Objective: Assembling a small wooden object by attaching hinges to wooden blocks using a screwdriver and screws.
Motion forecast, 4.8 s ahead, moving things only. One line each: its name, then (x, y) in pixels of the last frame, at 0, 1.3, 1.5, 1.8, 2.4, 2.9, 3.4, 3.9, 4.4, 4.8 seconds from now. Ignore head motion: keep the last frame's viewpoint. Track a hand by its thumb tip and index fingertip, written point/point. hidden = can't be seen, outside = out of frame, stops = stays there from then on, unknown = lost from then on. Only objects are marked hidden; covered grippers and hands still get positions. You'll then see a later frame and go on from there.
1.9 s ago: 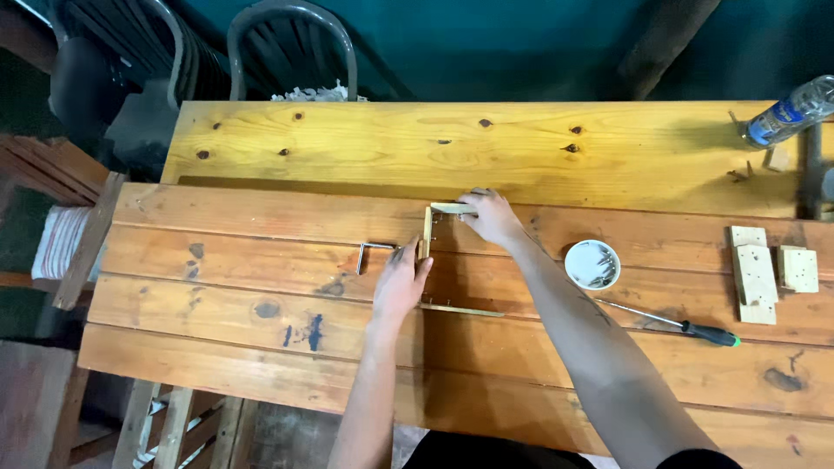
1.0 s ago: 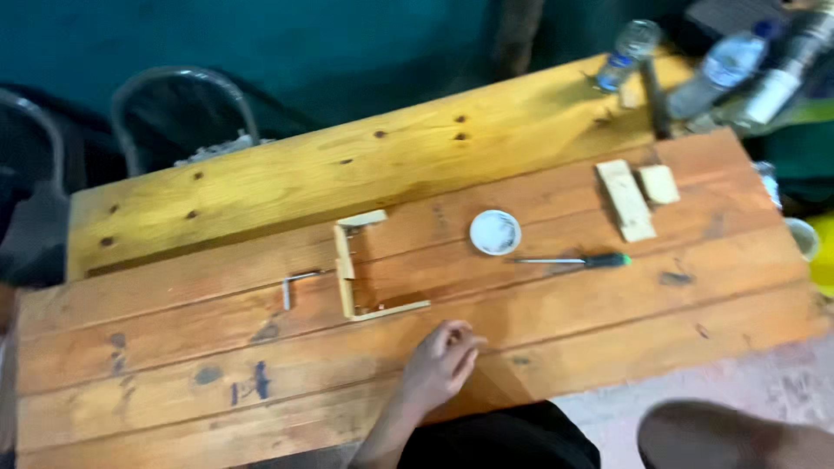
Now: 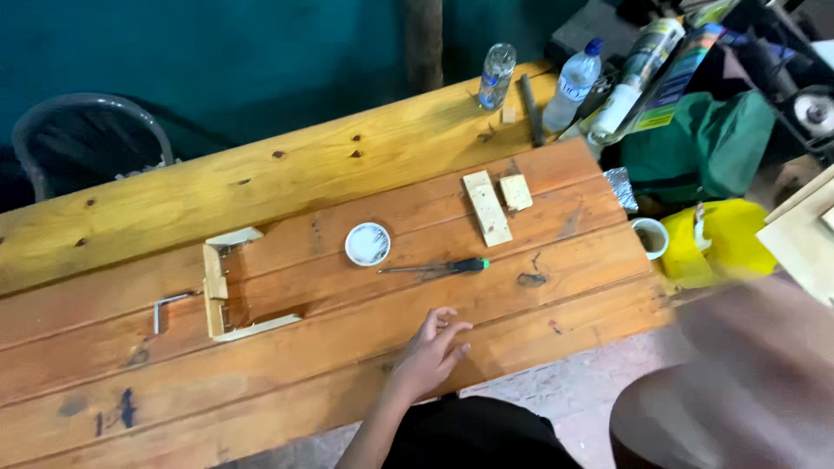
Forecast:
notched wooden block with holes: hidden (367, 329) (359, 332) (363, 329) (363, 329) (363, 329) (363, 329) (358, 317) stops
small metal hinge: (158, 315) (158, 315) (158, 315) (158, 315) (176, 309) (224, 318) (359, 332) (355, 325) stops
left hand: (467, 344)/(470, 332) (348, 350)/(342, 336) (343, 354)/(338, 347) (201, 360)/(203, 368) (164, 333)/(159, 329) (208, 334)/(201, 318) (345, 343)/(347, 327) (349, 337)/(339, 318) (344, 334)/(338, 325) (344, 333)/(338, 324)
right hand: (642, 199)/(615, 116) (389, 339)/(387, 327) (370, 330)/(372, 317) (215, 324)/(211, 315) (190, 295)/(194, 300) (232, 310)/(235, 309) (363, 335)/(364, 326) (367, 329)/(367, 320) stops

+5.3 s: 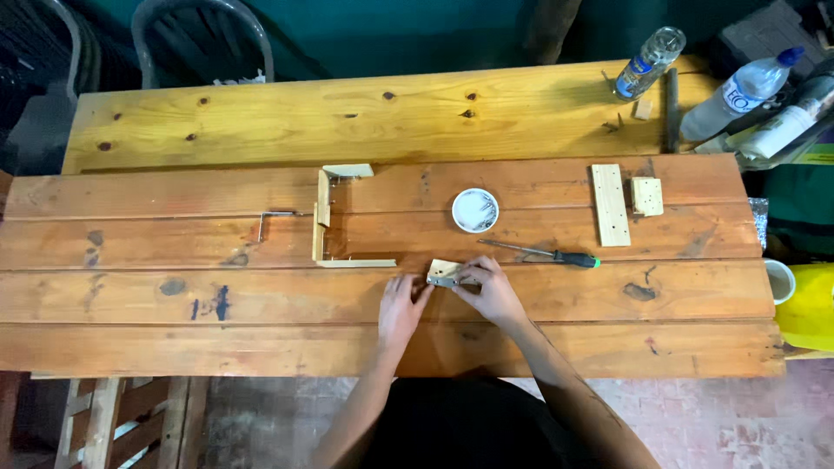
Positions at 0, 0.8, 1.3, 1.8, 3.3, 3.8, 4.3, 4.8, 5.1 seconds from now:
small metal hinge: (443, 281) (442, 282) (441, 282) (439, 282) (439, 281) (441, 279) (441, 280) (438, 263) (438, 262)
left hand: (432, 287)/(421, 286) (450, 300)/(441, 294) (447, 298)/(443, 290) (443, 296)/(439, 293) (428, 293)/(439, 286) (433, 291)/(439, 287) (432, 292)/(438, 288) (434, 278)/(444, 273) (439, 276)/(442, 271)
right hand: (455, 289)/(458, 281) (479, 221)/(477, 218) (485, 210)/(482, 206) (457, 287)/(453, 283) (442, 300)/(445, 296) (444, 320)/(448, 315) (450, 327)/(456, 325) (469, 279)/(470, 274) (470, 280)/(467, 274)

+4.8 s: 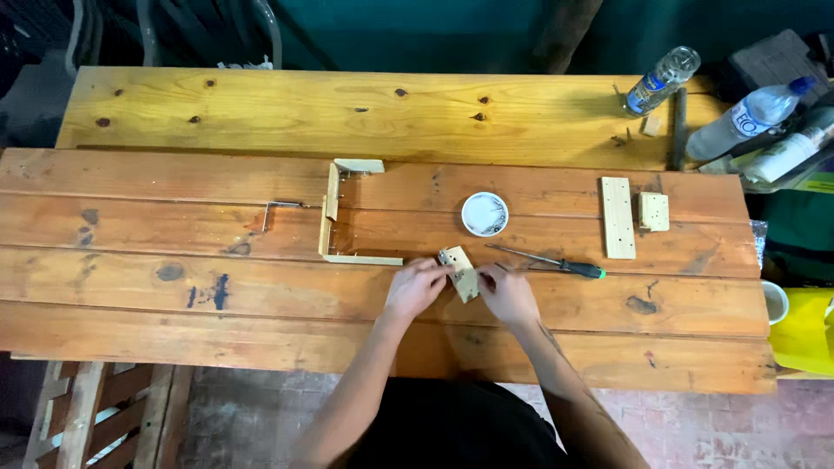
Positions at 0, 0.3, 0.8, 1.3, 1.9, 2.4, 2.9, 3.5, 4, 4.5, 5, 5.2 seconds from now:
screwdriver with black and green handle: (562, 264) (562, 264) (562, 264) (562, 264) (562, 264) (562, 264) (563, 274) (493, 272) (489, 270) (477, 262) stops
small metal screw: hidden (476, 275) (455, 272) (452, 270) (451, 270) (452, 272) stops
right hand: (478, 279)/(478, 274) (479, 280)/(477, 274) (463, 275)/(458, 274) (457, 274)/(455, 273) (455, 278)/(455, 274) (478, 272)/(479, 267) (588, 295)/(591, 273) (498, 275)/(498, 261) (495, 275)/(497, 258) (484, 267)/(482, 250) (486, 263)/(489, 246) (483, 267)/(489, 249)

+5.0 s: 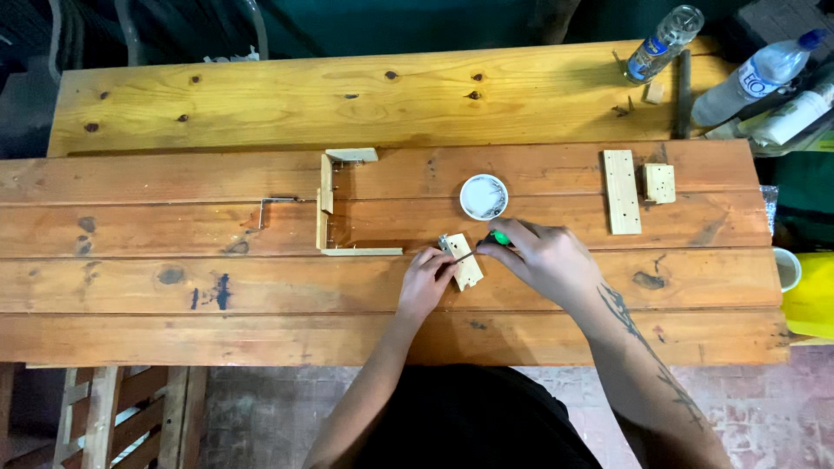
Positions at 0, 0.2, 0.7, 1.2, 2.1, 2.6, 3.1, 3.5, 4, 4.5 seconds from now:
screwdriver with black and green handle: (481, 245) (484, 246) (481, 246) (473, 252) (473, 258) (476, 259) (481, 246) (468, 257) (466, 260) (474, 253)
right hand: (489, 249)/(491, 230) (485, 252)/(491, 233) (482, 250)/(485, 226) (456, 248)/(492, 254) (476, 266)/(492, 262) (487, 266)/(478, 253) (469, 248)/(504, 245) (502, 266)/(483, 264) (496, 255)/(477, 258) (482, 249)/(500, 258)

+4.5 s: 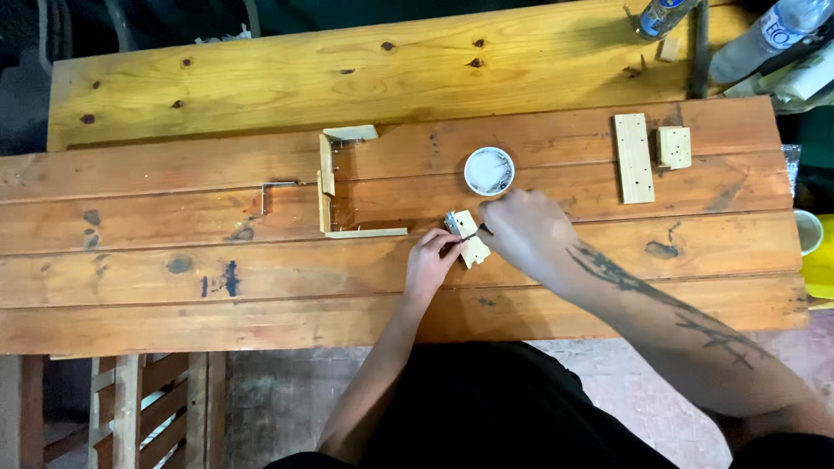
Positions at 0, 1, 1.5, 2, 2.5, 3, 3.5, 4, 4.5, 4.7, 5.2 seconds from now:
screwdriver with black and green handle: (480, 229) (470, 233) (473, 239) (466, 234) (473, 225) (509, 232) (575, 225) (583, 216) stops
left hand: (463, 244)/(461, 241) (462, 245)/(461, 241) (465, 245)/(460, 239) (465, 245)/(460, 240) (466, 245)/(461, 241) (466, 243)/(464, 241) (468, 245)/(464, 239) (477, 257)/(449, 209) stops
right hand: (487, 225)/(507, 233) (493, 226)/(503, 234) (487, 219)/(497, 228) (499, 213)/(501, 233) (494, 219)/(503, 234) (509, 233)/(514, 241) (565, 240)/(575, 223) (483, 184)/(484, 188) (469, 226)/(466, 223) (464, 226)/(465, 228) (460, 220)/(461, 222)

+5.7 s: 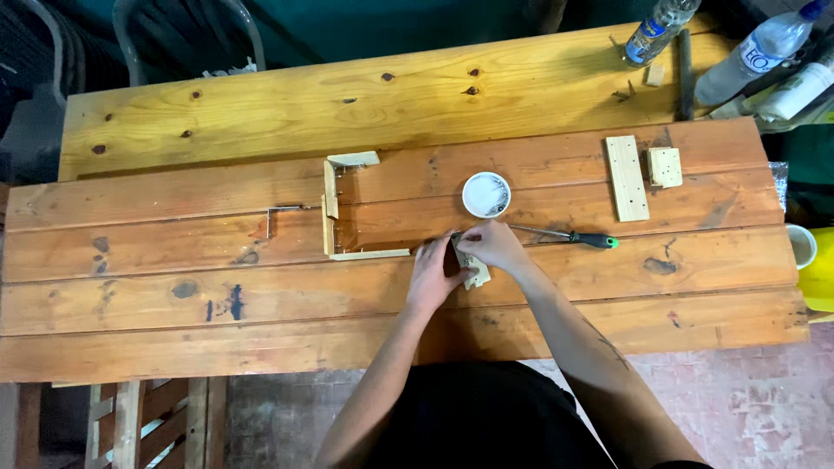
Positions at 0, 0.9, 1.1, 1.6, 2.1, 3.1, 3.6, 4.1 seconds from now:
screwdriver with black and green handle: (572, 237) (572, 237) (572, 237) (570, 240) (487, 231) (475, 231) (473, 236) (470, 236)
left hand: (472, 278)/(453, 229) (458, 250)/(458, 243) stops
right hand: (460, 247)/(461, 247) (456, 247)/(463, 249) (522, 233)/(527, 224) (573, 250)/(583, 227) (487, 239)/(491, 221) (464, 213)/(509, 219) (460, 227)/(505, 230) (470, 225)/(501, 227)

